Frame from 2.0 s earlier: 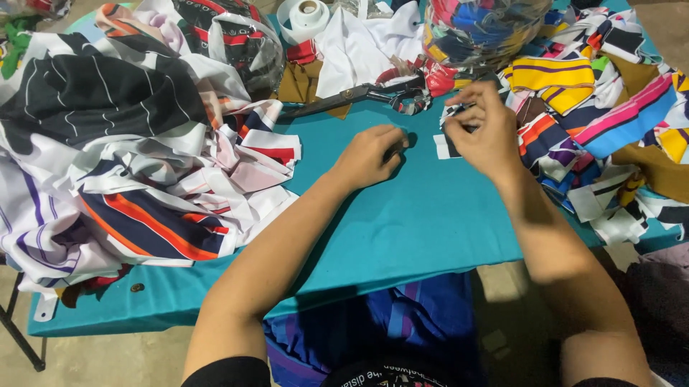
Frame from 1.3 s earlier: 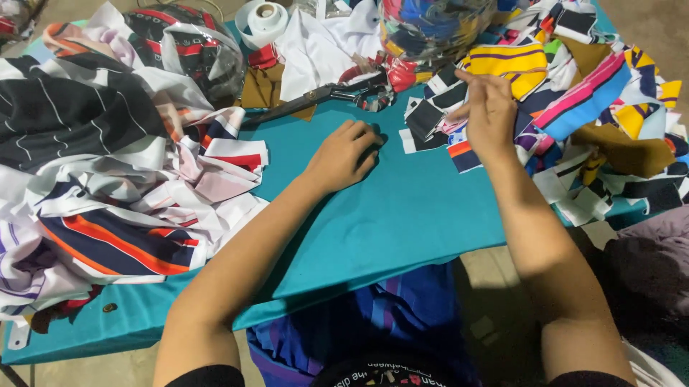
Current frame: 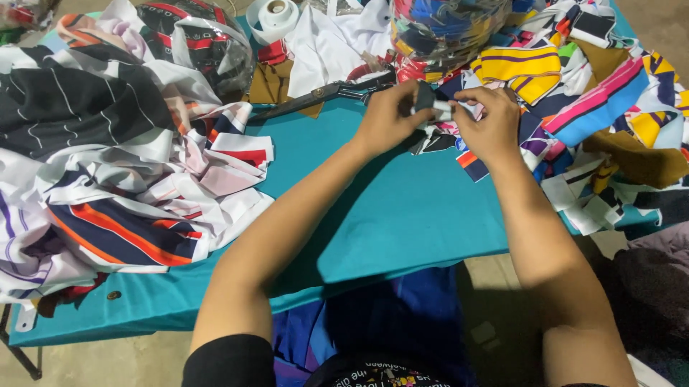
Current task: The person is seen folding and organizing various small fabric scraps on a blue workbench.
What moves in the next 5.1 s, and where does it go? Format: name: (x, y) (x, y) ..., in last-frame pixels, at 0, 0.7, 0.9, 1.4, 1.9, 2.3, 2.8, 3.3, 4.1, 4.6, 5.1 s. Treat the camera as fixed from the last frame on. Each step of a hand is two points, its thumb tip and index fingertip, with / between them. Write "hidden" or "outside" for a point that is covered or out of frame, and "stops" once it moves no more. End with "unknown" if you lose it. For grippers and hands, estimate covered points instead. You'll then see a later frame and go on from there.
black fabric strip with white borders: (424, 99) (308, 124) (307, 124) (315, 132) (311, 128) (314, 123) (316, 138) (324, 146) (348, 151) (343, 156) (342, 157)
black fabric strip with white ends: (446, 112) (354, 155) (373, 140) (449, 79) (433, 99) stops
left hand: (434, 112)/(421, 105) (298, 111)/(305, 131) (298, 112)/(306, 130) (315, 123)/(320, 136) (325, 136)/(315, 152) (320, 130)/(315, 154) (320, 130)/(311, 122) (301, 119)/(302, 124) (330, 145)/(319, 152) (332, 144)/(324, 166) (329, 157)/(335, 152)
right hand: (453, 104)/(456, 99) (389, 158)/(388, 141) (415, 130)/(411, 129) (427, 120)/(437, 97) (328, 151)/(334, 135) (342, 131)/(338, 128) (343, 150)/(336, 132) (367, 128)/(357, 128) (358, 139)/(347, 99) (343, 142)/(330, 117) (341, 148)/(336, 124)

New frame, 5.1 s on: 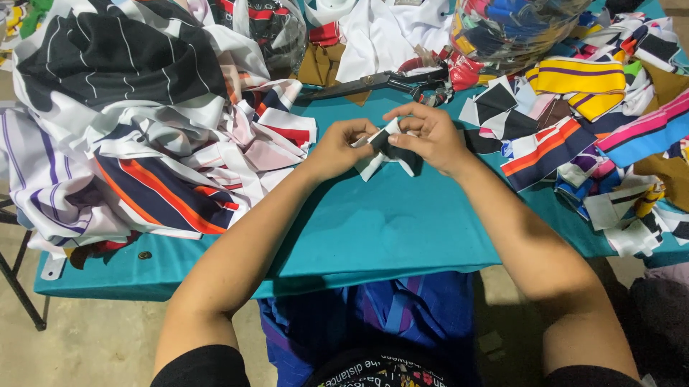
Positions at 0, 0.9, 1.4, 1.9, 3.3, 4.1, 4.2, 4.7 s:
left hand: (375, 147)/(382, 142) (372, 147)/(382, 146) (369, 147)/(381, 140) (373, 155)/(388, 147) (376, 139)/(382, 141) (374, 141)/(384, 140) (372, 141)/(384, 133) (373, 145)/(380, 117)
right hand: (389, 140)/(386, 115) (420, 106)/(424, 75) (406, 130)/(397, 85) (387, 147)/(370, 111) (383, 155)/(383, 143) (385, 147)/(386, 145) (386, 147)/(385, 138) (384, 139)/(379, 133)

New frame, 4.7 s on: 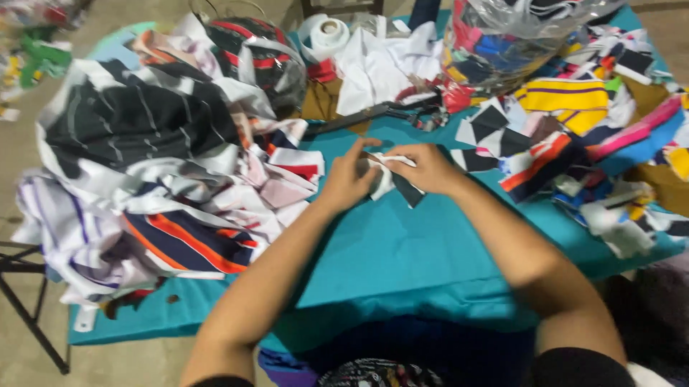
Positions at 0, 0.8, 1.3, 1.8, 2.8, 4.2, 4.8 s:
black fabric strip with white borders: (393, 178) (409, 181) (429, 205) (430, 219) (418, 200) (425, 195) (417, 187)
left hand: (379, 170)/(383, 145) (374, 165)/(379, 150) (388, 202)/(396, 196) (375, 215)/(382, 211) (388, 163)/(389, 157) (374, 157)/(383, 135) (379, 158)/(376, 138)
right hand: (388, 164)/(382, 157) (441, 167)/(438, 163) (457, 215)/(454, 188) (462, 240)/(441, 223) (393, 127)/(405, 130) (411, 123)/(406, 126) (389, 144)/(389, 146)

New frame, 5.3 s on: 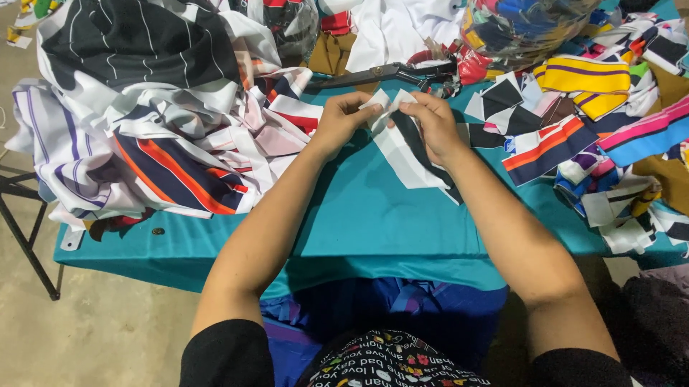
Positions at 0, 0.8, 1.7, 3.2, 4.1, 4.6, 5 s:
black fabric strip with white borders: (413, 153) (412, 155) (410, 156) (404, 156) (369, 111) (378, 118) (383, 115)
left hand: (382, 107)/(384, 105) (385, 108)/(389, 103) (391, 114)/(391, 109) (375, 107)/(376, 107) (287, 72)/(293, 81) (292, 74)/(300, 74) (302, 82)/(309, 76)
right hand: (397, 104)/(392, 104) (387, 110)/(390, 113) (391, 107)/(397, 122) (380, 116)/(382, 119) (435, 135)/(426, 141) (444, 141)/(447, 148) (447, 124)/(448, 121)

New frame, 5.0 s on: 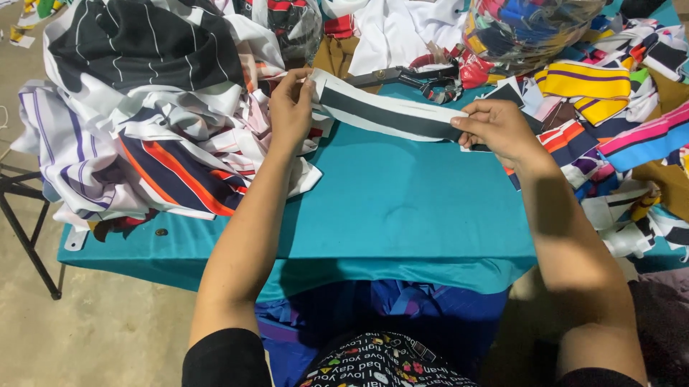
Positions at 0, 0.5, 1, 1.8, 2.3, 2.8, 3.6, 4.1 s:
black fabric strip with white borders: (388, 114) (393, 107) (402, 116) (403, 118) (405, 116) (409, 116) (404, 118) (400, 121)
left hand: (308, 80)/(315, 74) (313, 84)/(309, 75) (326, 109)/(339, 91) (336, 99)/(336, 94) (336, 101)/(334, 90) (338, 108)/(333, 95) (330, 115)/(328, 98) (326, 118)/(324, 105)
right hand: (451, 123)/(452, 121) (465, 109)/(468, 110) (472, 105)/(473, 105) (471, 107)/(471, 108) (474, 105)/(476, 105) (479, 99)/(483, 100) (479, 107)/(481, 104) (470, 111)/(472, 104)

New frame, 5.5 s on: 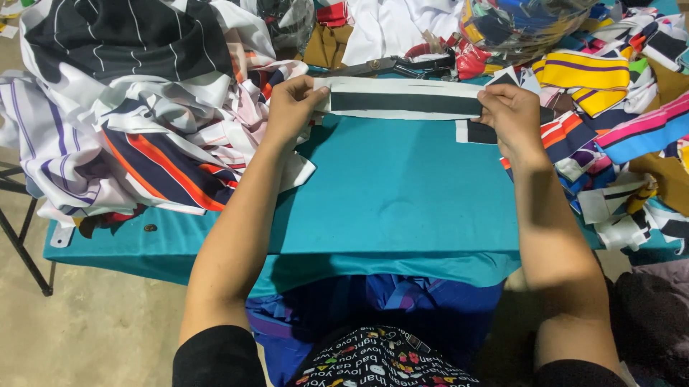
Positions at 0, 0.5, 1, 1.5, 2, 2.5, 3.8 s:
black fabric strip with white borders: (402, 100) (405, 100) (407, 109) (402, 115) (406, 115) (407, 121) (350, 129)
left hand: (328, 90)/(327, 89) (330, 92)/(327, 94) (323, 105)/(325, 97) (329, 114)/(326, 98) (327, 124)/(327, 105) (326, 127)/(329, 111) (315, 113)/(329, 113)
right hand: (480, 93)/(482, 89) (488, 93)/(488, 89) (490, 96)/(487, 89) (475, 103)/(482, 90) (484, 98)/(487, 95) (482, 100)/(487, 94) (338, 116)/(339, 119)

